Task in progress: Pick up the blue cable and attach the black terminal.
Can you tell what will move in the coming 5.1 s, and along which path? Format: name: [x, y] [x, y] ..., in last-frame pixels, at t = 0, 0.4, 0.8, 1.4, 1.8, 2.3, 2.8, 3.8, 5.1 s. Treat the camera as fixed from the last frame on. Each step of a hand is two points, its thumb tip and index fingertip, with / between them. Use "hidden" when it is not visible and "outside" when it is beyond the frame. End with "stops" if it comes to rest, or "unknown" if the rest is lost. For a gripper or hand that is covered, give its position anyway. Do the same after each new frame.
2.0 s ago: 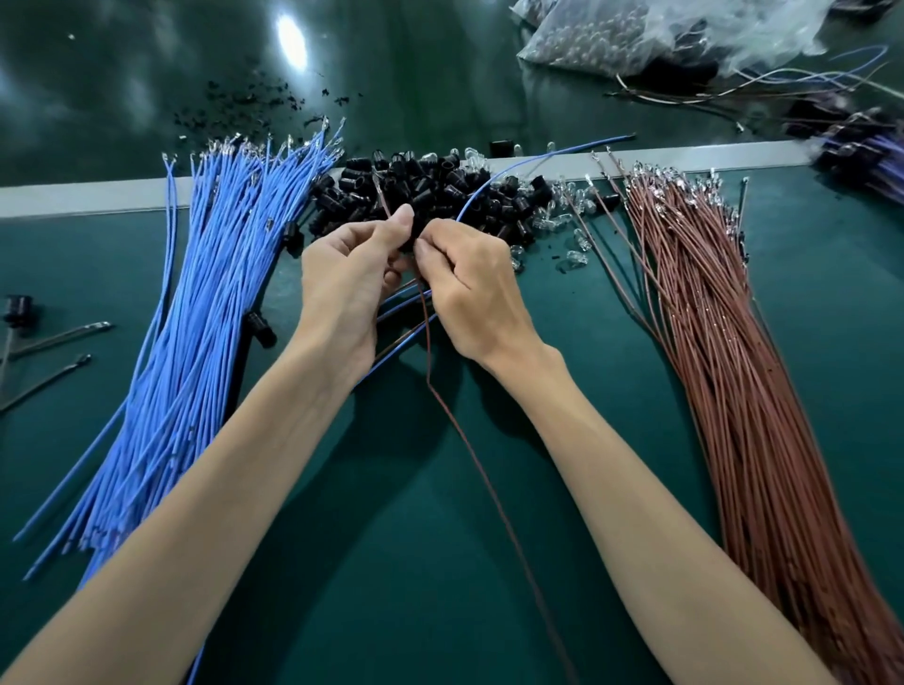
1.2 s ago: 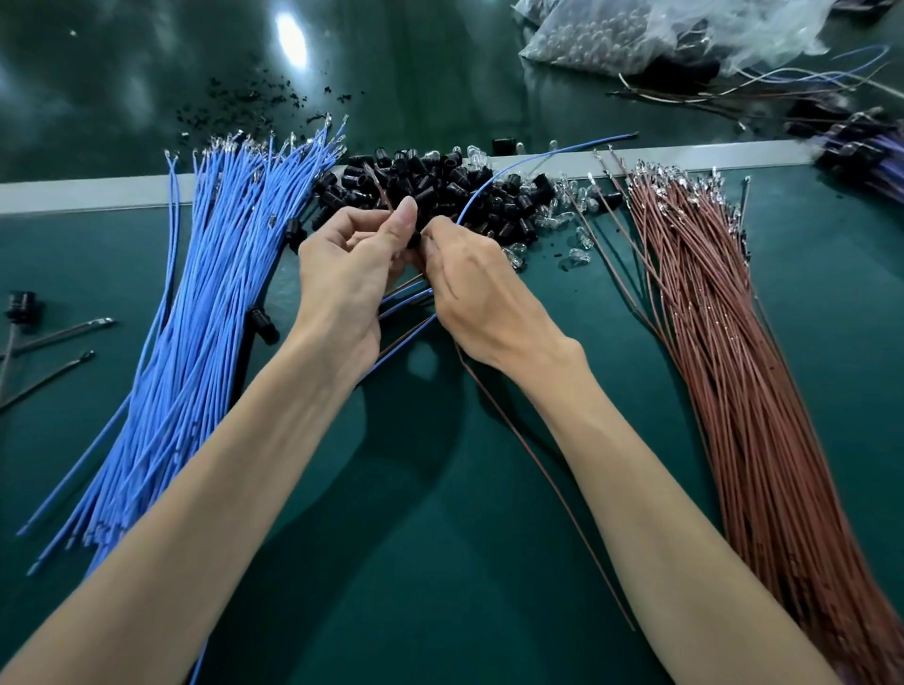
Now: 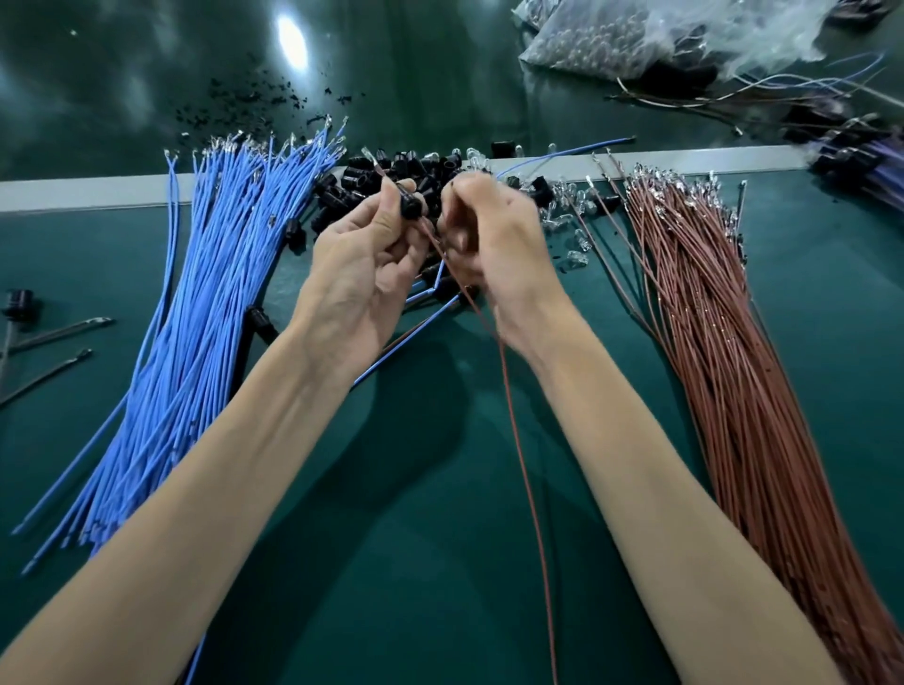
blue cable: [520, 164] [520, 165] [521, 163] [526, 142] [526, 107] [542, 165] [522, 189] [494, 143] [499, 152]
brown cable: [513, 417] [482, 415] [456, 422] [468, 412] [439, 419] [372, 412] [308, 417] [317, 413] [311, 425]
black terminal socket: [411, 208] [409, 221] [398, 228] [400, 228] [400, 227] [401, 227] [406, 228] [414, 230] [432, 240]
left hand: [397, 186]/[416, 194] [395, 197]/[415, 214] [396, 205]/[415, 217] [414, 233]/[419, 216] [421, 238]/[434, 209] [395, 228]/[405, 212] [363, 227]/[370, 220] [405, 223]/[416, 216] [426, 235]/[424, 224]
right hand: [462, 193]/[457, 218] [400, 230]/[423, 258] [401, 227]/[440, 262] [450, 221]/[481, 250] [455, 195]/[464, 170] [466, 181]/[467, 203] [395, 236]/[407, 237] [440, 181]/[454, 186] [429, 226]/[438, 228]

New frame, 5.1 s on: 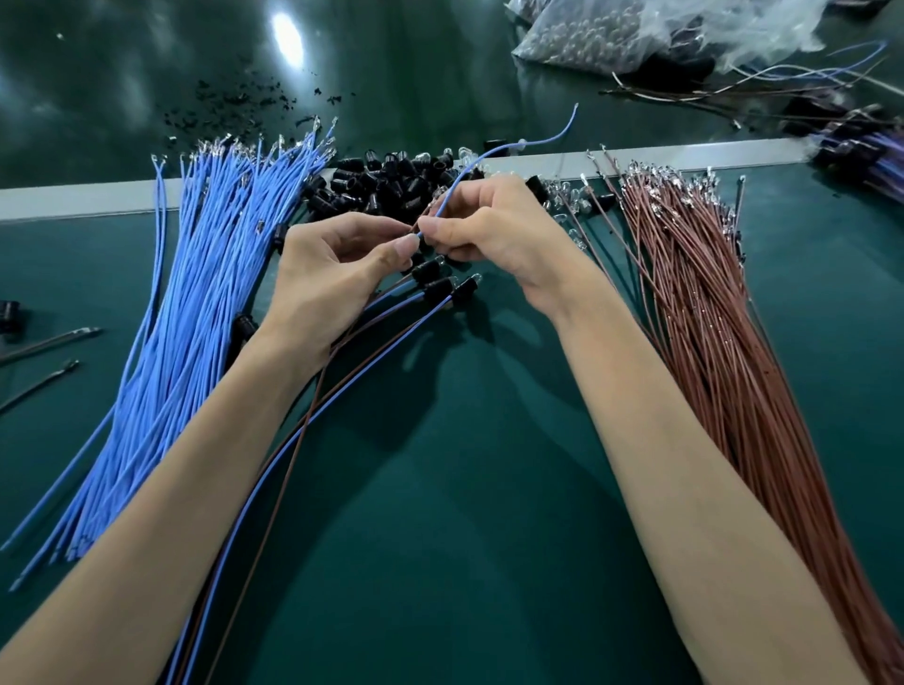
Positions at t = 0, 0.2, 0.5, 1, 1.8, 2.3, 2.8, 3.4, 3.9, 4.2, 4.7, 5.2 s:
blue cable: [489, 153] [487, 149] [486, 142] [489, 147] [489, 144] [506, 135] [514, 151] [510, 164] [523, 153] [520, 141] [518, 149] [517, 163]
brown cable: [301, 435] [299, 436] [306, 433] [309, 431] [321, 427] [342, 403] [442, 403] [455, 421] [372, 414] [362, 413] [353, 418] [363, 432]
black terminal socket: [421, 244] [415, 257] [403, 247] [412, 248] [405, 242] [431, 188] [446, 190] [436, 219] [422, 226] [423, 226] [421, 245] [424, 259]
left hand: [415, 239]/[413, 228] [412, 245]/[420, 239] [403, 231]/[417, 242] [414, 238]/[417, 237] [407, 222]/[417, 231] [411, 204]/[418, 170] [454, 215]/[436, 186] [433, 216]/[427, 200] [424, 247]/[420, 233] [422, 244]/[419, 228] [417, 253]/[416, 230] [425, 259]/[428, 255]
right hand: [418, 230]/[428, 232] [418, 234]/[426, 234] [418, 221]/[421, 226] [408, 215]/[422, 233] [408, 218]/[415, 223] [436, 176]/[441, 179] [442, 169]/[452, 175] [433, 197]/[431, 206] [434, 205]/[433, 212] [430, 199]/[439, 196] [419, 229]/[427, 233] [418, 237]/[426, 241]

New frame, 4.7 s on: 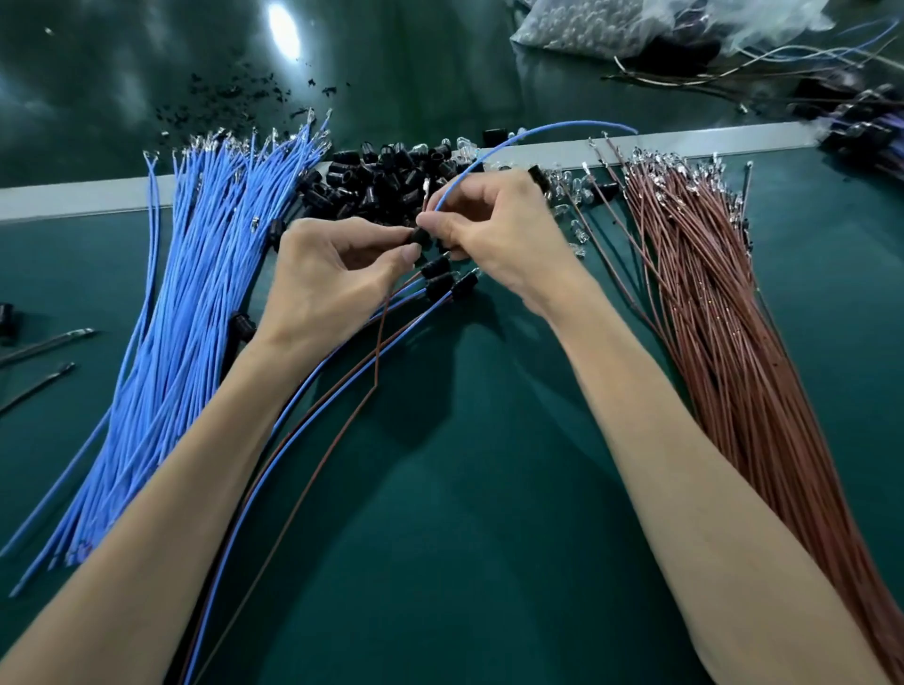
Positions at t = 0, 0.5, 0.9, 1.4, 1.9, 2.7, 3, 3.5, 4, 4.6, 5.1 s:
blue cable: [517, 137] [516, 152] [508, 160] [495, 171] [507, 177] [486, 218] [452, 240] [284, 357] [232, 321] [234, 326] [226, 332]
brown cable: [353, 417] [364, 431] [361, 436] [368, 436] [368, 439] [334, 414] [266, 471] hidden hidden hidden hidden
black terminal socket: [420, 239] [422, 253] [422, 260] [422, 267] hidden hidden hidden hidden hidden hidden hidden
left hand: [415, 247]/[414, 223] [424, 253]/[426, 249] [427, 260]/[432, 251] [426, 254]/[428, 255] [428, 253]/[430, 253] [449, 254]/[441, 254] [425, 247]/[428, 235] [430, 266]/[431, 257] [415, 259]/[427, 244] [453, 260]/[438, 262] [453, 262]/[444, 261]
right hand: [417, 222]/[425, 226] [416, 231]/[424, 235] [410, 238]/[415, 245] [448, 193]/[464, 216] [428, 232]/[435, 238] [441, 237]/[451, 239] [494, 210]/[499, 218] [492, 220]/[511, 219] [472, 243]/[475, 236] [508, 216]/[510, 211] [507, 222]/[514, 218]

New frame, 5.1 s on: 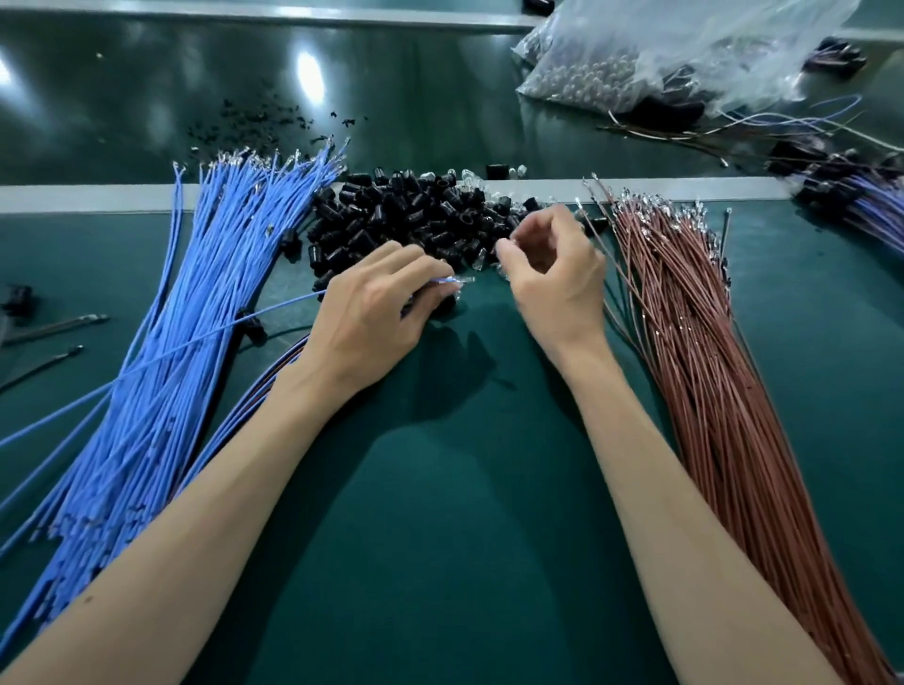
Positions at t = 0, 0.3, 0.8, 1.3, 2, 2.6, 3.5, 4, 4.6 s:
black terminal socket: hidden [412, 294] [405, 293] [404, 294] [389, 279] [392, 281] [391, 281] [391, 281] [393, 288]
small clear plastic insert: [508, 243] [449, 263] [452, 269] [454, 275] [443, 268] [442, 272] [436, 269] [447, 272] [443, 275]
right hand: [503, 242]/[509, 238] [455, 267]/[447, 259] [452, 271]/[450, 276] [459, 274]/[454, 268] [457, 275]/[449, 263] [449, 280]/[447, 276] [446, 275]/[441, 271] [453, 273]/[454, 264] [447, 282]/[449, 264]

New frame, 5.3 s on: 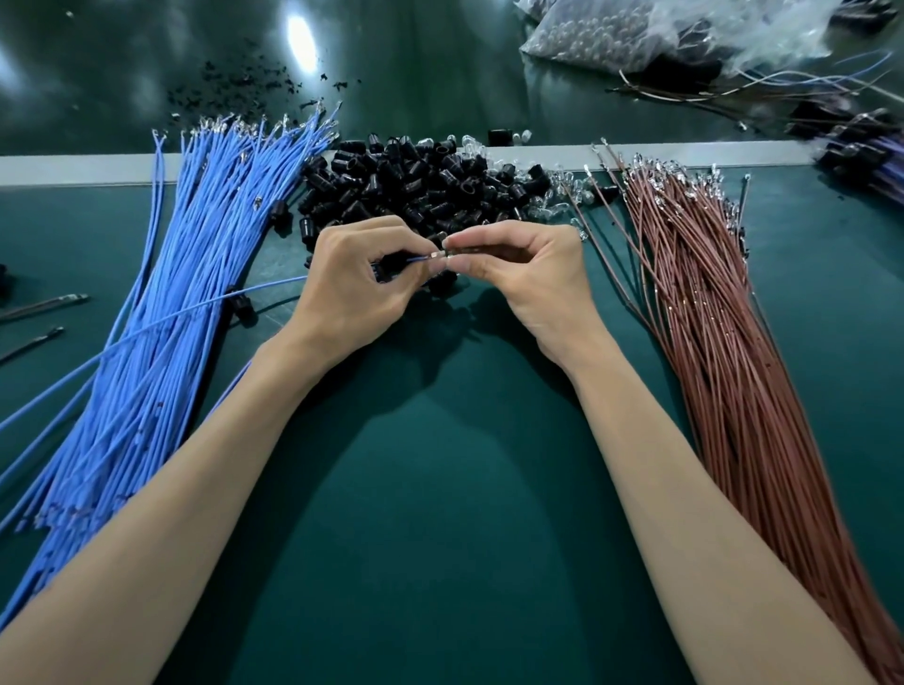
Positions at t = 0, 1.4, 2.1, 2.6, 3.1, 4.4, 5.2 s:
blue cable: [215, 298] [218, 297] [216, 297] [212, 296] [211, 296] [243, 273] [249, 275]
left hand: [442, 254]/[436, 254] [446, 261]/[439, 263] [442, 261]/[434, 265] [439, 248]/[440, 244] [438, 240]/[447, 230] [435, 223]/[448, 250] [432, 253]/[421, 289]
right hand: [447, 265]/[452, 240] [454, 276]/[455, 251] [454, 267]/[449, 255] [457, 251]/[447, 224] [450, 253]/[472, 205] [459, 246]/[464, 207] [448, 271]/[439, 233]

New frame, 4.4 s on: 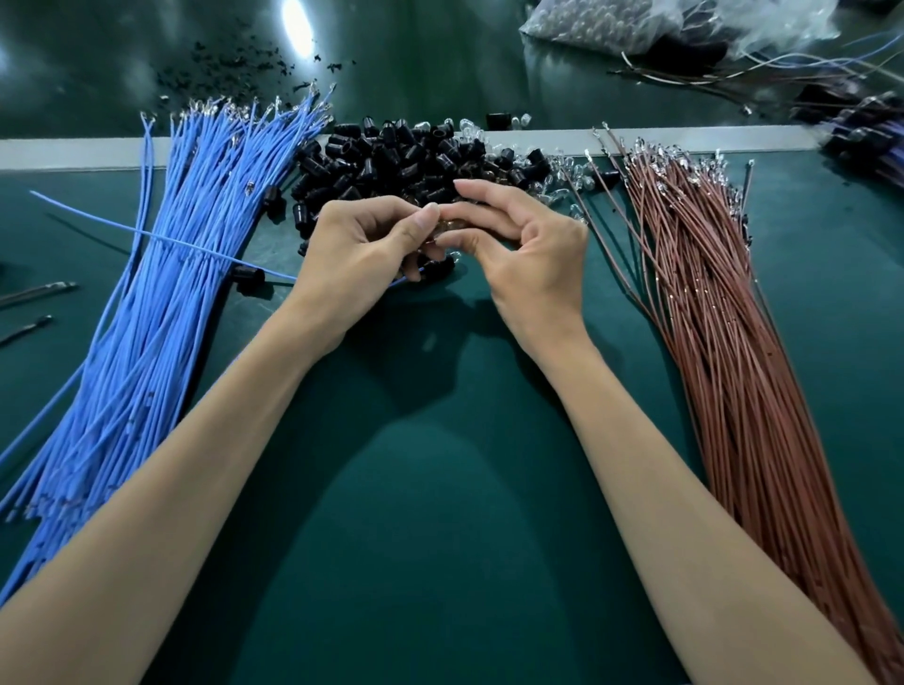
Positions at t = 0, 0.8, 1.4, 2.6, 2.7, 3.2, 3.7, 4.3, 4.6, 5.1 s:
blue cable: [233, 260] [240, 262] [250, 260] [235, 259] [234, 259] [233, 259] [227, 259] [260, 248] [255, 255] [231, 256]
brown cable: hidden hidden [289, 365] [261, 383] [256, 387] [257, 388] [255, 384] [272, 378] [266, 398] [238, 387]
black terminal socket: hidden hidden hidden [373, 272] [369, 275] [374, 268] [381, 260] [389, 250] [418, 242] [430, 241]
small clear plastic insert: [439, 230] [444, 227] [447, 225] [432, 240] [428, 243] [437, 234] [427, 252] [462, 224] [453, 233] [452, 239]
left hand: [431, 209]/[444, 236] [428, 240]/[417, 277] [441, 216]/[447, 227] [430, 235]/[431, 247] [428, 245]/[428, 254] [431, 232]/[438, 245] [428, 256]/[427, 266] [400, 271]/[382, 282] [411, 244]/[407, 274] [423, 232]/[406, 277]
right hand: [456, 233]/[461, 192] [445, 259]/[434, 219] [457, 231]/[460, 191] [437, 249]/[435, 216] [430, 254]/[430, 222] [439, 242]/[436, 217] [426, 264]/[423, 238] [470, 229]/[457, 223] [451, 234]/[448, 230] [417, 273]/[420, 209]

